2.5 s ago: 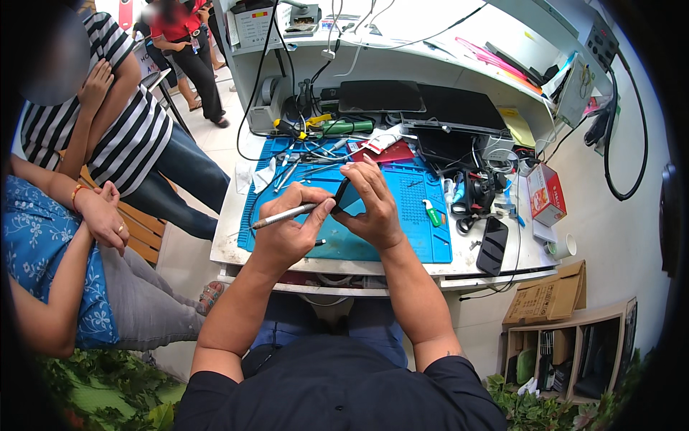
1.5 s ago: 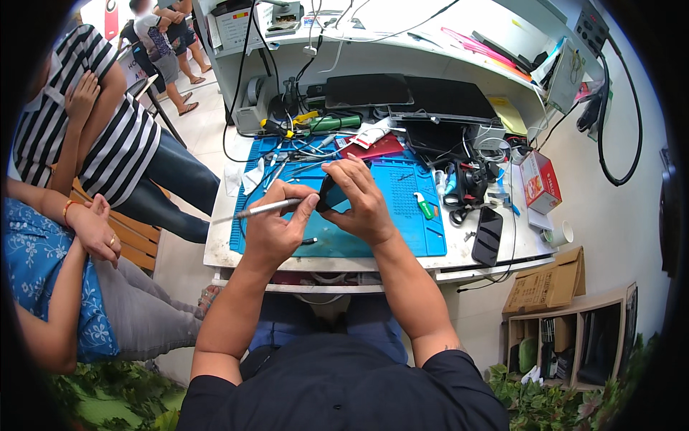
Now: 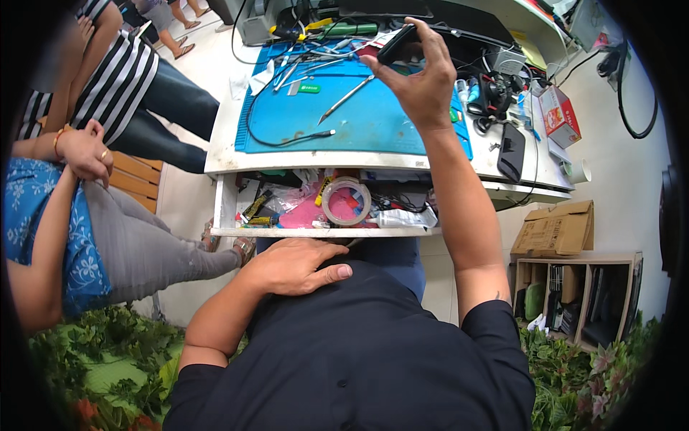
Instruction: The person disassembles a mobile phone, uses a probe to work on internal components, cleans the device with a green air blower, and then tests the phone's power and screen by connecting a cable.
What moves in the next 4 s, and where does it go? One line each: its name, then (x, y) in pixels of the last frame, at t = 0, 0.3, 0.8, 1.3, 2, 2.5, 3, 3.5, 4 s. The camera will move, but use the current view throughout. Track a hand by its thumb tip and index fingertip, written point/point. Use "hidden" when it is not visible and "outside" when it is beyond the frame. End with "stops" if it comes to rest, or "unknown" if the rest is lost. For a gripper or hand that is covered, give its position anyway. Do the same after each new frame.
black smartphone: (397, 44) (391, 58) (384, 80) (379, 90) (376, 88) (378, 87) (382, 87) stops
green rubber air blower: (273, 173) (273, 173) (269, 196) (244, 82) (355, 36) (353, 36) (354, 36) (362, 29) (360, 31)
left hand: (348, 270)/(341, 248) (345, 290)/(338, 269) (262, 198)/(271, 181) (230, 74)/(251, 61) (350, 14)/(363, 19) (369, 23)/(373, 27) (390, 34)/(372, 40) (396, 29)/(378, 34) (395, 28)/(374, 31)
right hand: (365, 58)/(404, 20) (360, 72)/(398, 35) (356, 98)/(388, 55) (347, 106)/(381, 59) stops

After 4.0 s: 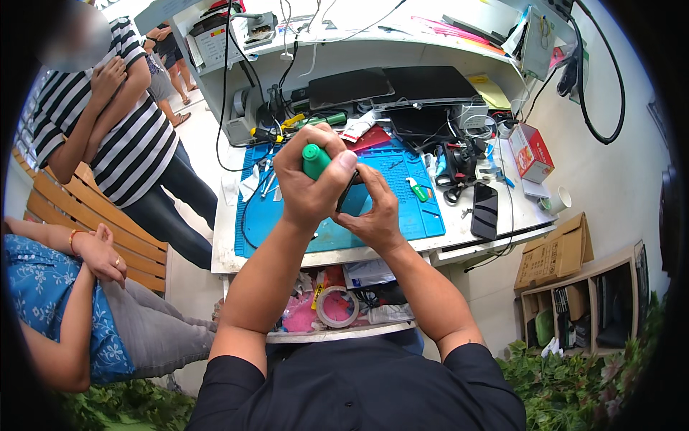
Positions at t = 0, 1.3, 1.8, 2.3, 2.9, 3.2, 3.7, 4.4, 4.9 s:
black smartphone: (352, 196) (345, 214) (343, 220) (344, 225) (344, 230) (343, 232) (342, 233) (341, 234) (334, 240)
green rubber air blower: (317, 162) (297, 181) stops
left hand: (345, 151)/(328, 157) (318, 223)/(314, 215) (318, 229)/(314, 221) (326, 236)/(322, 228) (326, 243)/(322, 235) (325, 244)/(322, 237) (326, 245)/(321, 239) (328, 246)/(320, 234) (327, 243)/(317, 203)
right hand: (325, 213)/(349, 163) (337, 237)/(327, 191) (337, 244)/(326, 200) (344, 249)/(326, 209) (345, 254)/(326, 215) (345, 255)/(325, 216) (345, 256)/(325, 217) (346, 256)/(323, 216) (336, 260)/(307, 201)

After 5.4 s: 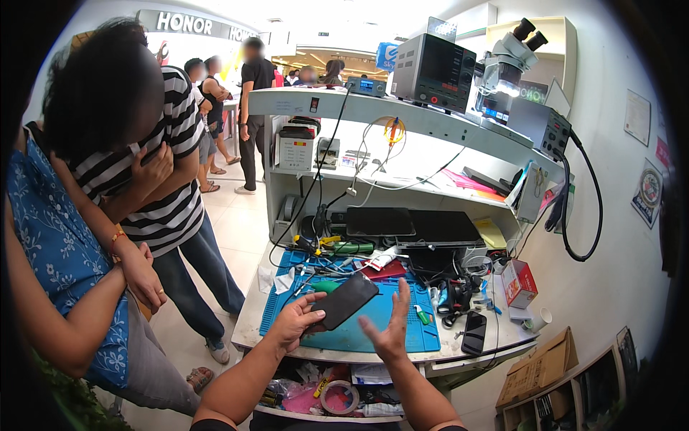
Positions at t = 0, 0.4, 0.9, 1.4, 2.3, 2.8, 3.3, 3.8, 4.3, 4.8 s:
black smartphone: (344, 301) (371, 321) (367, 303) (366, 312) (372, 303) (367, 303) (367, 304) (370, 306) (368, 309) (367, 311)
black charging cable: (283, 307) (293, 321) (289, 318) (288, 319) (300, 315) (303, 313) (305, 311) (301, 317) (295, 318) (295, 319)
left hand: (325, 314)/(324, 296) (350, 335)/(350, 316) (345, 332)/(337, 327) (345, 338)/(340, 334) (353, 345)/(341, 337) (352, 347)/(346, 335) (351, 349)/(346, 337) (352, 344)/(345, 337) (349, 341)/(342, 338) (347, 342)/(341, 340)
right hand: (359, 321)/(396, 281) (396, 303)/(366, 300) (395, 287)/(362, 283) (398, 294)/(361, 293) (405, 291)/(367, 282) (394, 293)/(363, 279) (393, 294)/(363, 279) (412, 296)/(368, 279) (409, 299)/(370, 282) (408, 300)/(368, 284)

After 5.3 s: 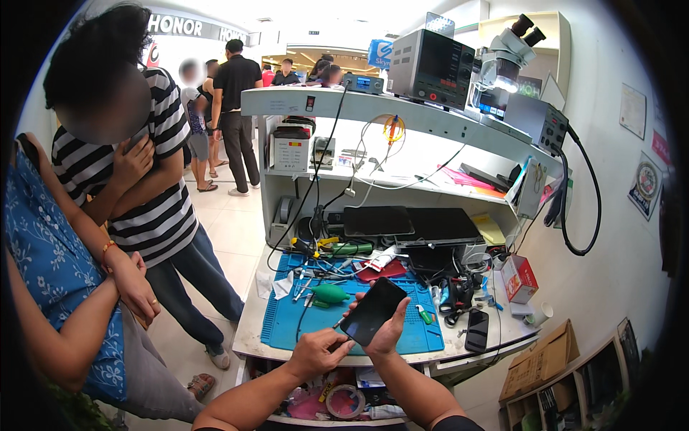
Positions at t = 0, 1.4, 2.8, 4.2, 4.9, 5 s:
black smartphone: (374, 311) (374, 312) (396, 310) (389, 312) stops
black charging cable: (298, 325) (294, 326) (313, 353) (309, 308) (304, 321) (304, 322)
left hand: (352, 345)/(345, 343) (352, 344)/(344, 341) (336, 323)/(330, 319) (365, 339)/(354, 332) (367, 343)/(359, 341) (366, 343)/(358, 341)
right hand: (412, 299)/(371, 285) (412, 301)/(374, 285) (434, 298)/(403, 289) (424, 302)/(394, 292) (423, 304)/(389, 294) (423, 304)/(386, 294)

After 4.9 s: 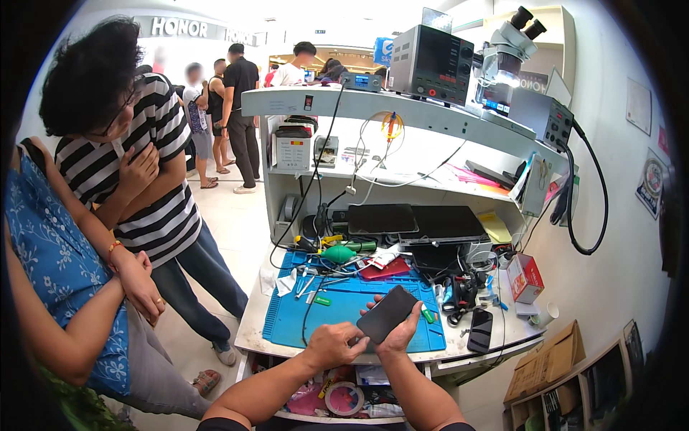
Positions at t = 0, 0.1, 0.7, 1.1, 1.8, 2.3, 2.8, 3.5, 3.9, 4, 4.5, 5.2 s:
right hand: (424, 303)/(389, 293) (424, 303)/(387, 293) (408, 301)/(376, 287) (421, 302)/(378, 287) (429, 303)/(382, 289) (428, 302)/(383, 290) unknown

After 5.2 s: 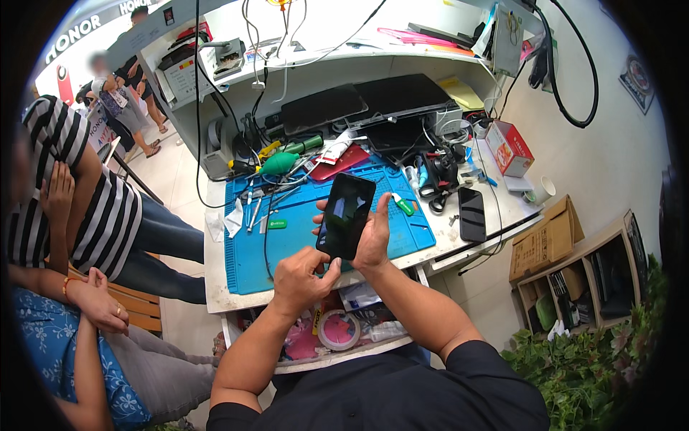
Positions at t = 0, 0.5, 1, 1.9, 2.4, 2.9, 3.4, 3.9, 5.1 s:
left hand: (337, 261)/(327, 263) (337, 262)/(327, 263) (342, 261)/(326, 262) (319, 233)/(312, 254) (320, 234)/(310, 255) (322, 236)/(308, 256) stops

